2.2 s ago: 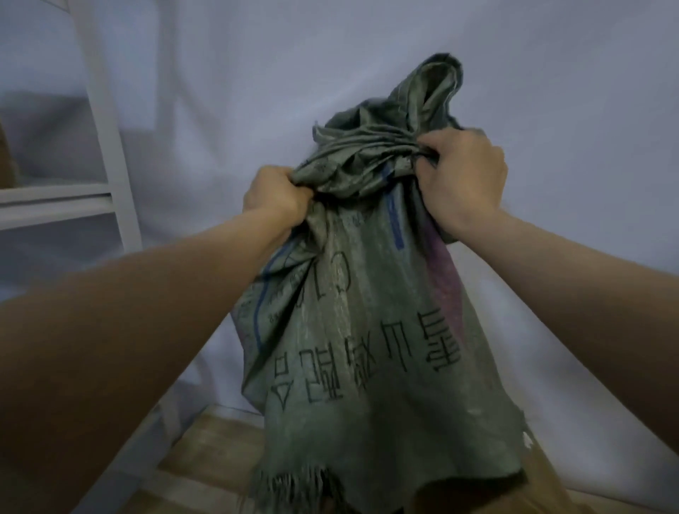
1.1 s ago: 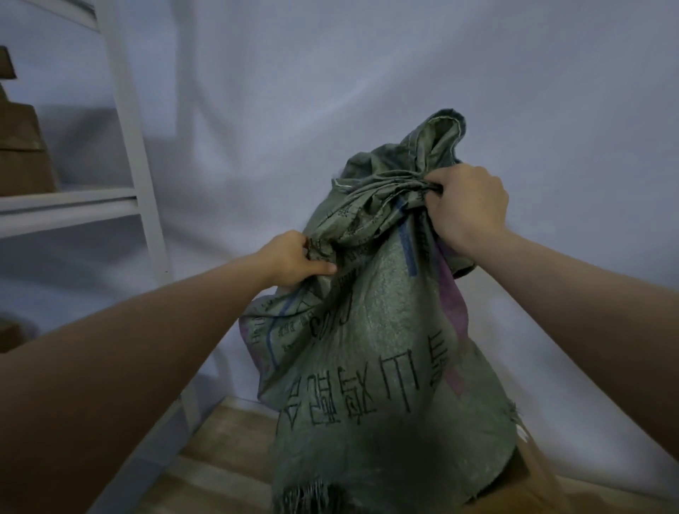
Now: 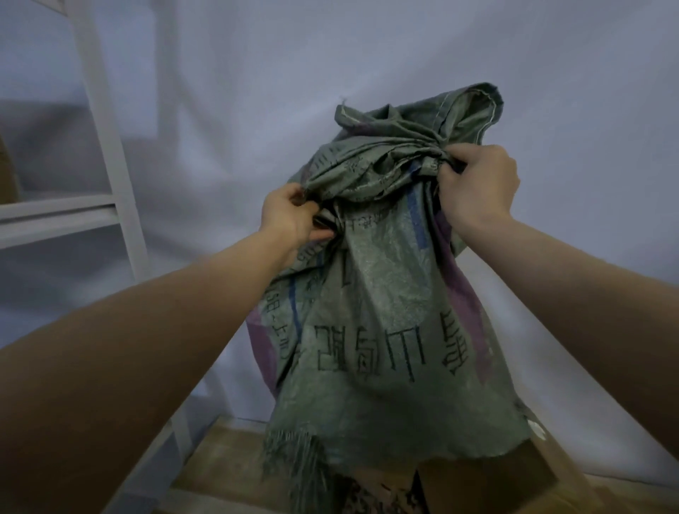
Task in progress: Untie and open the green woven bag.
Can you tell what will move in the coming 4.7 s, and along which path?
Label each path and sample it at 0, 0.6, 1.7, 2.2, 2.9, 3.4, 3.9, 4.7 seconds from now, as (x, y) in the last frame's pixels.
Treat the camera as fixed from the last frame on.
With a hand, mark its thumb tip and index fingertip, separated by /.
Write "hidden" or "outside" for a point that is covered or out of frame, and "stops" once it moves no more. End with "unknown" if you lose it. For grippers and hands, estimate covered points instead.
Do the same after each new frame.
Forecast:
left hand: (316, 212)/(319, 198) (300, 217)/(302, 210) (277, 209)/(281, 192) (277, 228)/(279, 216) (272, 233)/(264, 222) (282, 265)/(255, 234) (277, 224)/(280, 235) (278, 182)/(282, 186)
right hand: (453, 164)/(434, 167) (429, 172)/(413, 162) (406, 168)/(388, 165) (400, 190)/(385, 188) (408, 206)/(395, 205) (409, 207)/(402, 196) (416, 199)/(409, 202) (436, 153)/(418, 150)

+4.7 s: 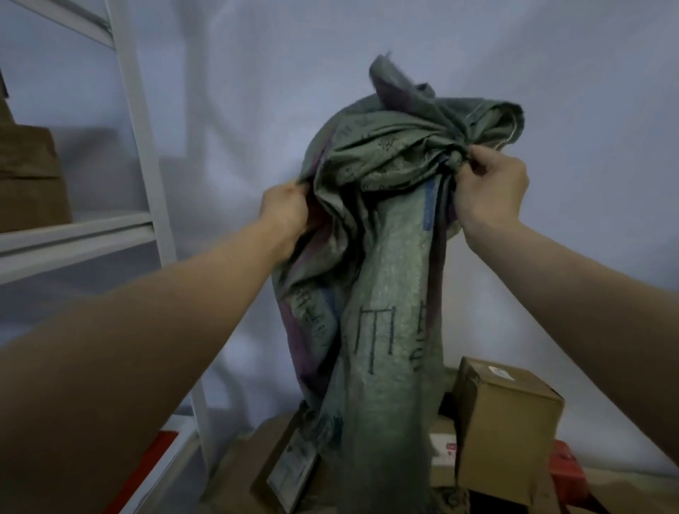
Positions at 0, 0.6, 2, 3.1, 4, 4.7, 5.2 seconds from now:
left hand: (318, 198)/(323, 201) (313, 210)/(326, 217) (282, 330)/(234, 271) (290, 280)/(289, 283) (280, 244)/(294, 257) (269, 232)/(287, 245) (286, 249)/(211, 203)
right hand: (466, 169)/(449, 166) (489, 174)/(467, 172) (514, 212)/(493, 207) (510, 239)/(486, 234) (518, 228)/(501, 227) (528, 229)/(496, 221) (552, 207)/(553, 203)

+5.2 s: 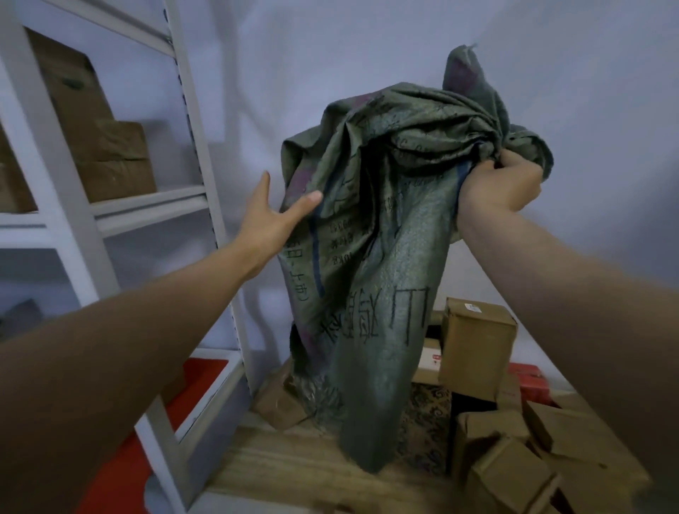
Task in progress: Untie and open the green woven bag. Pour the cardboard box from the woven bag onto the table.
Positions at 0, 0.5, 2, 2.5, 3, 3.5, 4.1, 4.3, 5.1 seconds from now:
left hand: (320, 193)/(267, 171) (445, 284)/(338, 197) (153, 271)/(140, 289) (158, 206)/(172, 196) (303, 134)/(312, 109) (333, 120)/(337, 91) (374, 330)/(344, 292) (400, 401)/(370, 319) (292, 255)/(294, 254)
right hand: (487, 165)/(482, 162) (629, 185)/(628, 160) (543, 304)/(560, 295) (678, 288)/outside outside outside (599, 383)/(619, 366) (624, 437)/(626, 416) outside

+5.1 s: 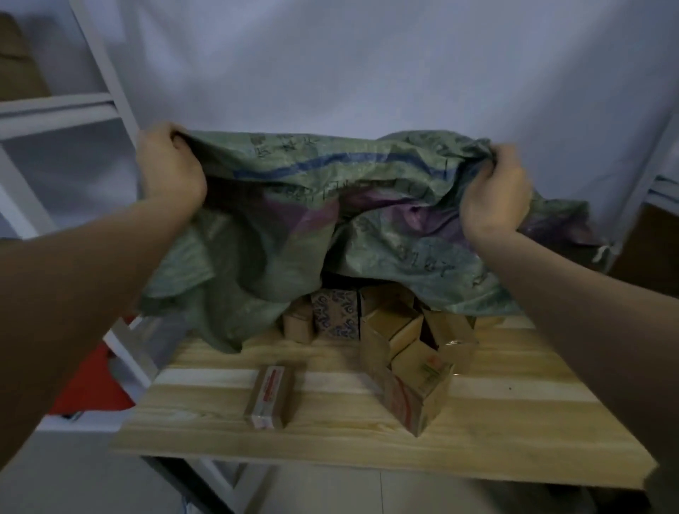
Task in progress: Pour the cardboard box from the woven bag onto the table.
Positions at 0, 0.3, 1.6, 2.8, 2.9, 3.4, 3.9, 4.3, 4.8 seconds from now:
left hand: (168, 137)/(178, 141) (190, 287)/(185, 289) (335, 389)/(330, 328) (365, 325)/(364, 283) (366, 324)/(366, 284) (348, 297)/(330, 249) (293, 268)/(295, 263) (315, 353)/(303, 310) (306, 318)/(312, 296)
right hand: (495, 157)/(488, 150) (443, 284)/(445, 288) (412, 395)/(441, 356) (425, 244)/(443, 219) (412, 232)/(427, 206) (434, 208)/(428, 205) (446, 280)/(443, 268) (463, 362)/(450, 349) (408, 332)/(413, 289)

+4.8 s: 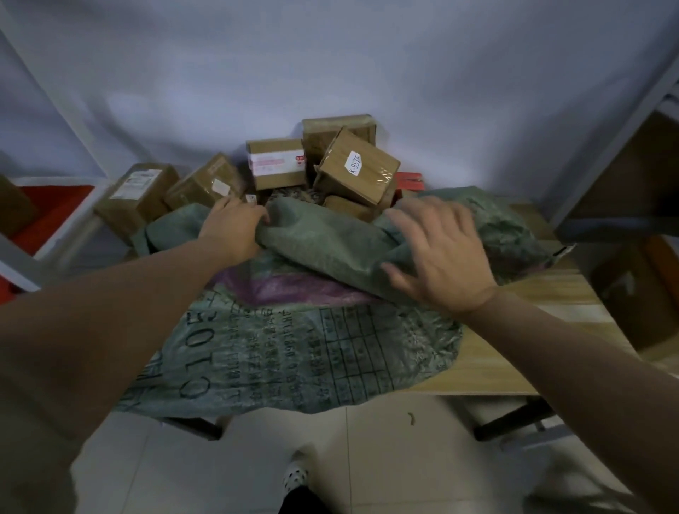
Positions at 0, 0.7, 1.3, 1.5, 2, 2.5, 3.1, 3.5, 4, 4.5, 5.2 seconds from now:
plain taped oblong cardboard box: hidden (314, 239) (314, 239) (314, 239) (314, 239) (314, 239) (311, 243) (304, 238) (282, 245) stops
left hand: (262, 245)/(268, 220) (270, 365)/(245, 330) (256, 372)/(242, 318) (222, 312)/(221, 309) (210, 342)/(194, 318) (306, 352)/(300, 321) (315, 258)/(287, 223) (302, 257)/(280, 220) (346, 321)/(332, 266) (350, 354)/(327, 303) (370, 396)/(344, 337)
right hand: (384, 265)/(393, 212) (383, 316)/(350, 283) (372, 323)/(340, 290) (356, 301)/(324, 270) (360, 298)/(344, 272) (384, 303)/(381, 260) (382, 326)/(372, 289) (380, 301)/(381, 282) (421, 299)/(452, 266) (442, 313)/(483, 317) (465, 290)/(518, 238)

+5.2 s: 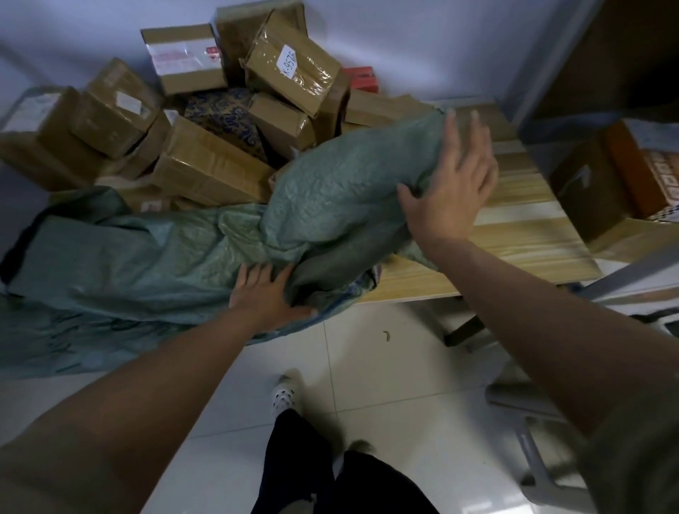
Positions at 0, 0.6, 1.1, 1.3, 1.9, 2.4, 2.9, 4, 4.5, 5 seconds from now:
left hand: (317, 309)/(290, 257) (296, 303)/(299, 257) (294, 302)/(299, 259) (296, 306)/(292, 260) (227, 269)/(205, 248) (18, 215)/(11, 213) (133, 303)/(127, 249) (236, 333)/(233, 253) (192, 262)/(206, 247) (71, 232)/(73, 239)
right hand: (400, 187)/(451, 116) (408, 245)/(453, 199) (381, 252)/(419, 252) (386, 245)/(396, 249) (348, 197)/(367, 183) (135, 309)/(148, 259) (204, 261)/(219, 238) (325, 235)/(338, 234) (245, 217)/(259, 212) (108, 297)/(124, 248)

